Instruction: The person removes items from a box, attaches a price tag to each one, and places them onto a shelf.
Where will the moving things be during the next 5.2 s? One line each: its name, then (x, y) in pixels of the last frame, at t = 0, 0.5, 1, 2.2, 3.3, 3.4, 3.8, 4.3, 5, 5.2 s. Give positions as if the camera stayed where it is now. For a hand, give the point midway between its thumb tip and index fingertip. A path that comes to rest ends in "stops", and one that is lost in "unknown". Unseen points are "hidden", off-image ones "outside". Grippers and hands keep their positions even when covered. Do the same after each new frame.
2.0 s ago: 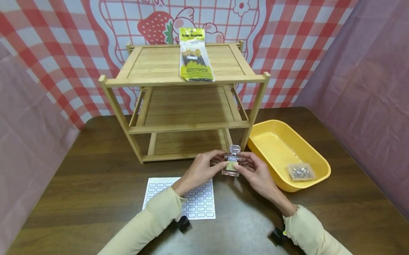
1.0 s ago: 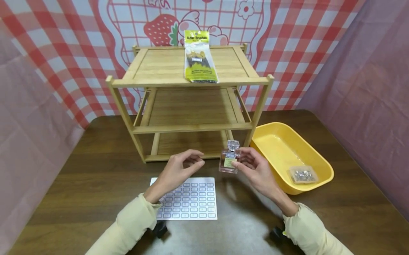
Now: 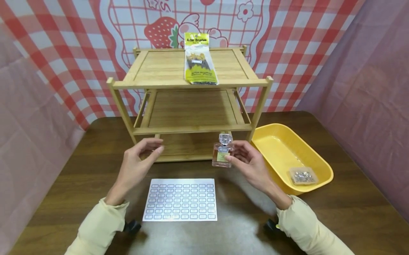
glass perfume bottle: (223, 152) (221, 147) (218, 142) (215, 131) (209, 123) (209, 121) (206, 117) (201, 114) (197, 110) (195, 110)
left hand: (167, 145) (150, 140) (137, 134) (136, 124) stops
right hand: (232, 152) (230, 147) (227, 141) (224, 131) (219, 122) (218, 121) (215, 117) (210, 112) (205, 109) (203, 109)

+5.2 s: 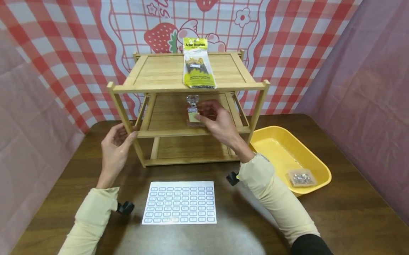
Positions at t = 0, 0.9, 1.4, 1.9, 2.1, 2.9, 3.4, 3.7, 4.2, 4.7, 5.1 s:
left hand: (138, 128) (139, 128) (138, 128) (138, 129) (138, 129) (138, 128) (137, 129) (132, 130) (144, 139) (169, 149) (183, 155)
right hand: (202, 112) (200, 112) (200, 111) (203, 111) (207, 112) (221, 125) (234, 132) (242, 135) (251, 138) (264, 143) (278, 149)

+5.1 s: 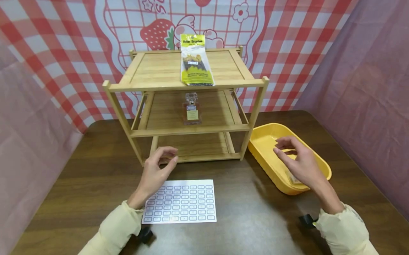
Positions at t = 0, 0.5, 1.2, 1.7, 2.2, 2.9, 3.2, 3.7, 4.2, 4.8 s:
left hand: (182, 154) (199, 158) (217, 161) (229, 163) (242, 165) (252, 164) (255, 164) (261, 164) (266, 165) (271, 165)
right hand: (278, 146) (287, 152) (300, 156) (302, 160) (302, 163) (304, 163) (304, 163) (302, 164) (302, 165) (299, 165)

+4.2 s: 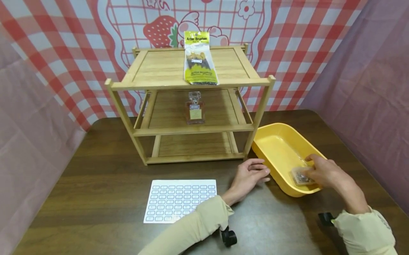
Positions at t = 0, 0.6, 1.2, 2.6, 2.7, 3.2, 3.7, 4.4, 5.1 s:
small clear box of metal pins: (304, 176) (301, 176) (300, 175) (299, 176) (299, 176) (301, 178) (300, 181) (299, 179) (296, 168)
right hand: (307, 166) (304, 166) (303, 168) (301, 173) (301, 173) (301, 176) (300, 177) (297, 175) (301, 162)

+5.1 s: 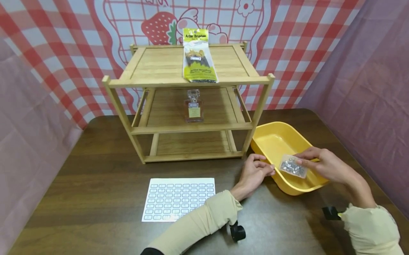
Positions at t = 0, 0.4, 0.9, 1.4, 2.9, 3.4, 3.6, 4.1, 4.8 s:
small clear box of metal pins: (294, 166) (293, 164) (287, 161) (276, 162) (245, 175) (240, 179) (238, 180) (236, 179) (235, 176)
left hand: (274, 162) (273, 161) (264, 158) (250, 159) (193, 161) (180, 163) (176, 164) (166, 168) (163, 169)
right hand: (298, 161) (299, 158) (293, 154) (282, 156) (249, 168) (242, 171) (240, 171) (239, 171) (237, 168)

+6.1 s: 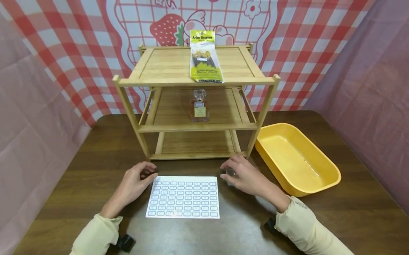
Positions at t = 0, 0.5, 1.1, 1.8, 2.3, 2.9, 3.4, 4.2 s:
white sheet of price labels: (184, 197) (184, 197) (184, 197) (185, 197) (186, 193) (188, 186) (190, 184) (194, 180)
left hand: (161, 170) (162, 175) (162, 179) (163, 177) (161, 175) (162, 168) (163, 165) (165, 163)
right hand: (225, 172) (216, 180) (215, 180) (216, 177) (215, 172) (219, 167) (222, 166) (227, 162)

